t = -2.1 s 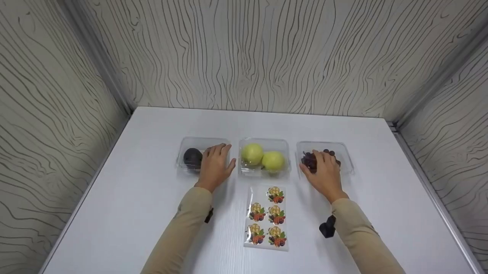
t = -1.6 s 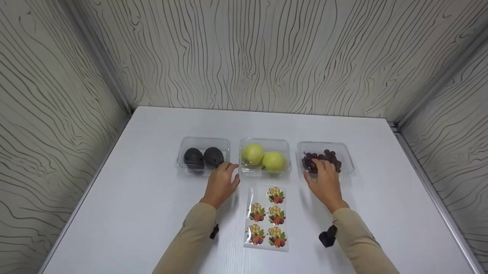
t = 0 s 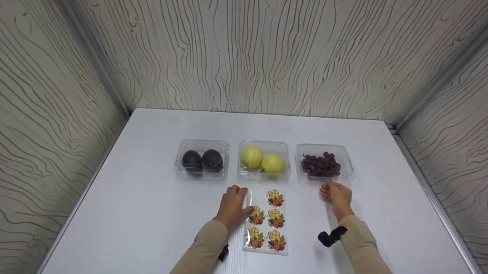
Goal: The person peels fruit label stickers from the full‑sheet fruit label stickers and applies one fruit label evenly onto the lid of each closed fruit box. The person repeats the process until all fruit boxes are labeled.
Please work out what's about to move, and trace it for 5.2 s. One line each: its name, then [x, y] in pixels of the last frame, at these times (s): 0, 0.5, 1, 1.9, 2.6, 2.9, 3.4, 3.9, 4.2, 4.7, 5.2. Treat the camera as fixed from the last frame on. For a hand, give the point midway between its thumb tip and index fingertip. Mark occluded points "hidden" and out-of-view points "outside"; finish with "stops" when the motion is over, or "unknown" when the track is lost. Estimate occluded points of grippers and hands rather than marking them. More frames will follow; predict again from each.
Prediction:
clear plastic box of grapes: [324, 161] [324, 162] [323, 163] [323, 169] [323, 169] [323, 169] [325, 174] [324, 175] [324, 177] [324, 186] [325, 194]
sheet of fruit label stickers: [266, 221] [265, 220] [259, 219] [244, 213] [236, 213] stops
single fruit label sticker: [274, 199] [274, 198] [267, 197] [254, 192] [246, 191] stops
left hand: [257, 205] [255, 206] [249, 206] [237, 202] [229, 201] [227, 200] [241, 198] [264, 203] [269, 206] [273, 207] [277, 208]
right hand: [332, 188] [332, 184] [329, 186] [349, 195] [355, 184] [354, 184] [355, 189] [354, 185] [354, 189] [354, 196] [352, 204]

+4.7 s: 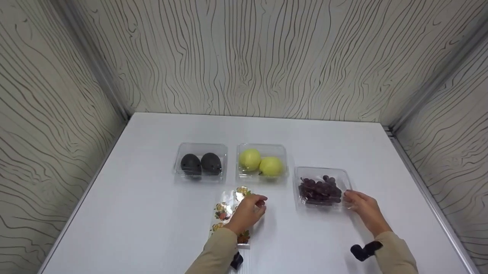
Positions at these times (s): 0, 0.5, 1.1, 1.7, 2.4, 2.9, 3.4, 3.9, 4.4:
clear plastic box of grapes: [323, 188] [323, 196] [322, 197] [318, 198] [308, 203] [296, 205] [289, 205] [281, 205] [274, 205]
left hand: [272, 210] [276, 210] [297, 206] [300, 211] [288, 218] [276, 217] [267, 217] [258, 218] [251, 217]
right hand: [352, 198] [350, 205] [350, 201] [346, 204] [335, 210] [324, 212] [317, 213] [310, 213] [303, 211]

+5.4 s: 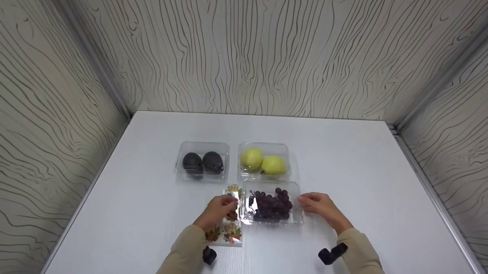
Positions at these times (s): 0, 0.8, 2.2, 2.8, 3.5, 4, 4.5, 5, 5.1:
sheet of fruit label stickers: [224, 214] [224, 214] [225, 218] [223, 214] [219, 206] [219, 199] [223, 202] stops
left hand: [244, 209] [219, 204] [219, 210] [220, 206] [218, 199] [223, 194] [227, 193] stops
right hand: [305, 205] [312, 198] [301, 195] [292, 194] [274, 198] [263, 200] [256, 202] [254, 199] [253, 199]

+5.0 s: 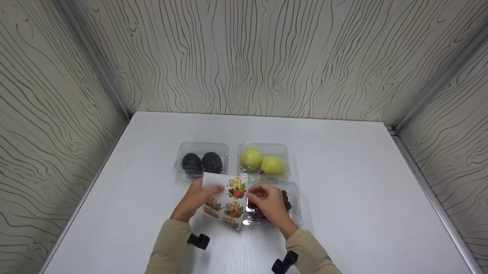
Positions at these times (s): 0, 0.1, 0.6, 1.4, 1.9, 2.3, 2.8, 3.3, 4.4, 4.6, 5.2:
sheet of fruit label stickers: [224, 202] [224, 202] [225, 202] [227, 206] [227, 207] [226, 208] [224, 207] [222, 207] [216, 213] stops
single fruit label sticker: [236, 189] [237, 189] [238, 190] [240, 192] [240, 191] [238, 190] [237, 189] [238, 189] [248, 185] stops
left hand: [229, 191] [229, 192] [231, 194] [233, 196] [234, 196] [233, 193] [231, 191] [227, 189] [215, 189] [212, 190] [213, 196]
right hand: [253, 199] [252, 200] [252, 198] [252, 199] [252, 199] [252, 199] [249, 200] [251, 199] [261, 197] stops

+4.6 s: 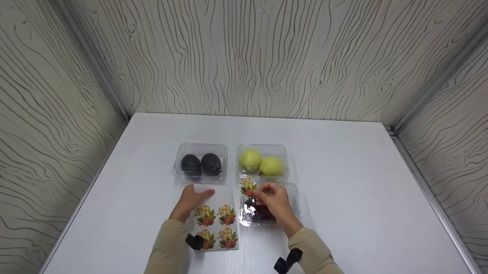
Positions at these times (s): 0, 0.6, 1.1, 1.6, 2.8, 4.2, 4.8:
single fruit label sticker: [248, 187] [250, 188] [255, 189] [262, 192] [270, 190] [268, 193] [270, 199]
left hand: [211, 191] [212, 197] [208, 199] [207, 197] [241, 200] [263, 201] [265, 205]
right hand: [261, 198] [263, 198] [268, 198] [275, 199] [285, 197] [282, 199] [284, 205]

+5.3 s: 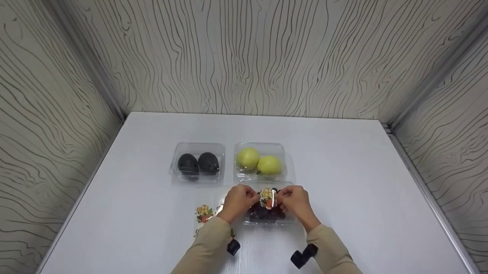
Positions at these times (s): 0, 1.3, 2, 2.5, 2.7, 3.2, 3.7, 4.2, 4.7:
left hand: [263, 205] [259, 202] [244, 201] [245, 205] stops

